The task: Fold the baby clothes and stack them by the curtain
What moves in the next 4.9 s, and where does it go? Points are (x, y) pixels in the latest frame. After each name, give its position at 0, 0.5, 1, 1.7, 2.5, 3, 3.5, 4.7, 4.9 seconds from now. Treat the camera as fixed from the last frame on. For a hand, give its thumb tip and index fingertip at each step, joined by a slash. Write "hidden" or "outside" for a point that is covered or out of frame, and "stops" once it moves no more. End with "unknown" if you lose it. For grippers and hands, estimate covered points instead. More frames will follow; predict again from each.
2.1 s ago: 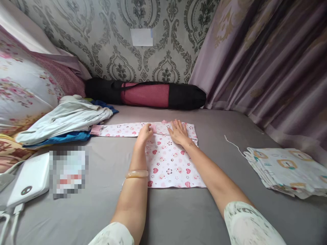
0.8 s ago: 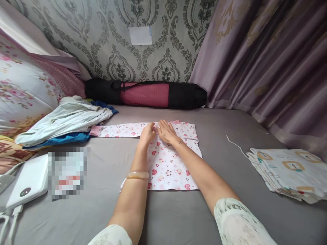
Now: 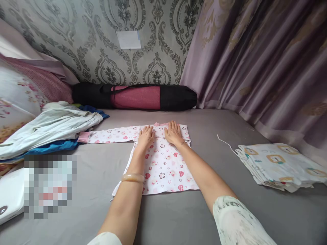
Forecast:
left hand: (153, 132)/(154, 128) (155, 134)/(155, 129) (156, 134)/(152, 129) (93, 133)/(89, 132) unknown
right hand: (165, 128)/(170, 122) (172, 125)/(175, 120) unknown

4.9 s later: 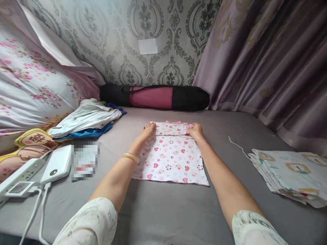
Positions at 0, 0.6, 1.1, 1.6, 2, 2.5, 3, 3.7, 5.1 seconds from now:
left hand: (155, 128)/(157, 125) (168, 131)/(169, 126) (167, 131)/(167, 126) (166, 130)/(161, 125) (166, 129)/(161, 124) (164, 129)/(157, 124) (165, 129)/(157, 124) (163, 129)/(160, 124) (153, 144)/(155, 137)
right hand: (188, 129)/(189, 125) (170, 130)/(169, 123) (169, 132)/(168, 126) (174, 131)/(175, 126) (174, 130)/(176, 125) (180, 130)/(185, 126) (185, 128)/(184, 127) (181, 129)/(181, 124) (188, 149)/(189, 140)

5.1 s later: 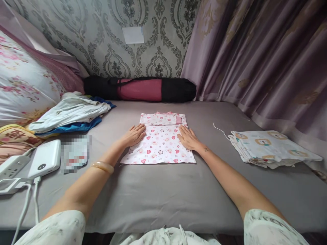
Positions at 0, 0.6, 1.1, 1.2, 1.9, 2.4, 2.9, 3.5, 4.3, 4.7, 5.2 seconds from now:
pink heart-print baby shirt: (161, 139) (161, 139) (161, 139) (162, 139) (163, 139) (162, 129) (163, 125) (162, 123) stops
left hand: (145, 133)/(147, 128) (144, 140)/(145, 134) (144, 166)/(145, 161) (143, 166)/(144, 163) (129, 160)/(138, 161) (134, 133)/(135, 133) (139, 116)/(139, 119) (142, 109)/(139, 112) (141, 122)/(136, 127) (142, 130)/(136, 133) (145, 119)/(145, 119)
right hand: (178, 135)/(179, 128) (181, 142)/(182, 133) (189, 163)/(184, 159) (191, 164)/(186, 163) (194, 159)/(189, 162) (190, 134)/(189, 135) (185, 118)/(185, 121) (183, 113)/(185, 115) (187, 119)/(187, 125) (184, 129)/(186, 134) (180, 118)/(181, 117)

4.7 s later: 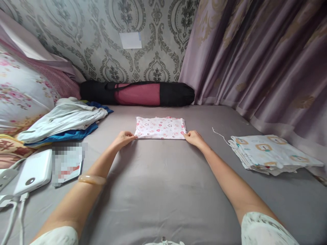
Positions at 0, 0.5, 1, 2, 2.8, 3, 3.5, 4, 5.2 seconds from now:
left hand: (140, 137)/(134, 139) (143, 125)/(143, 124) (160, 126)/(159, 121) (158, 126)/(155, 121) (150, 124)/(146, 121) (147, 125)/(144, 121) (146, 129)/(143, 124) stops
right hand: (183, 134)/(186, 139) (179, 124)/(181, 122) (162, 127)/(160, 121) unknown

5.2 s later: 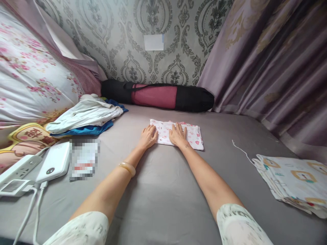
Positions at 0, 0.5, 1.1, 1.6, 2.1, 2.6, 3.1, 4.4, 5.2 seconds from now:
left hand: (157, 132)/(157, 128) (154, 132)/(156, 127) (152, 131)/(154, 125) (151, 126)/(152, 124) (151, 126)/(152, 124) (157, 133)/(160, 129) (161, 135)/(160, 128) (161, 126)/(160, 126) (158, 126)/(159, 124)

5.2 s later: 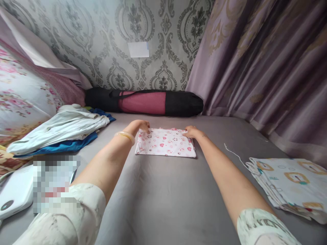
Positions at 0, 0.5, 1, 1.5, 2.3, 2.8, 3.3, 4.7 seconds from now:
pink heart-print baby shirt: (166, 142) (166, 141) (167, 133) (166, 157) (164, 155) stops
left hand: (148, 134)/(149, 131) (146, 130)/(148, 127) (140, 123)/(142, 122) (129, 164)/(144, 156) (160, 149)/(164, 141) (165, 149)/(165, 141) (159, 148)/(156, 142) (148, 146)/(150, 142)
right hand: (183, 135)/(184, 132) (187, 132)/(186, 130) (196, 133)/(192, 131) (197, 164)/(188, 160) (169, 148)/(168, 139) (167, 150)/(165, 141) (173, 149)/(173, 141) (166, 149)/(169, 141)

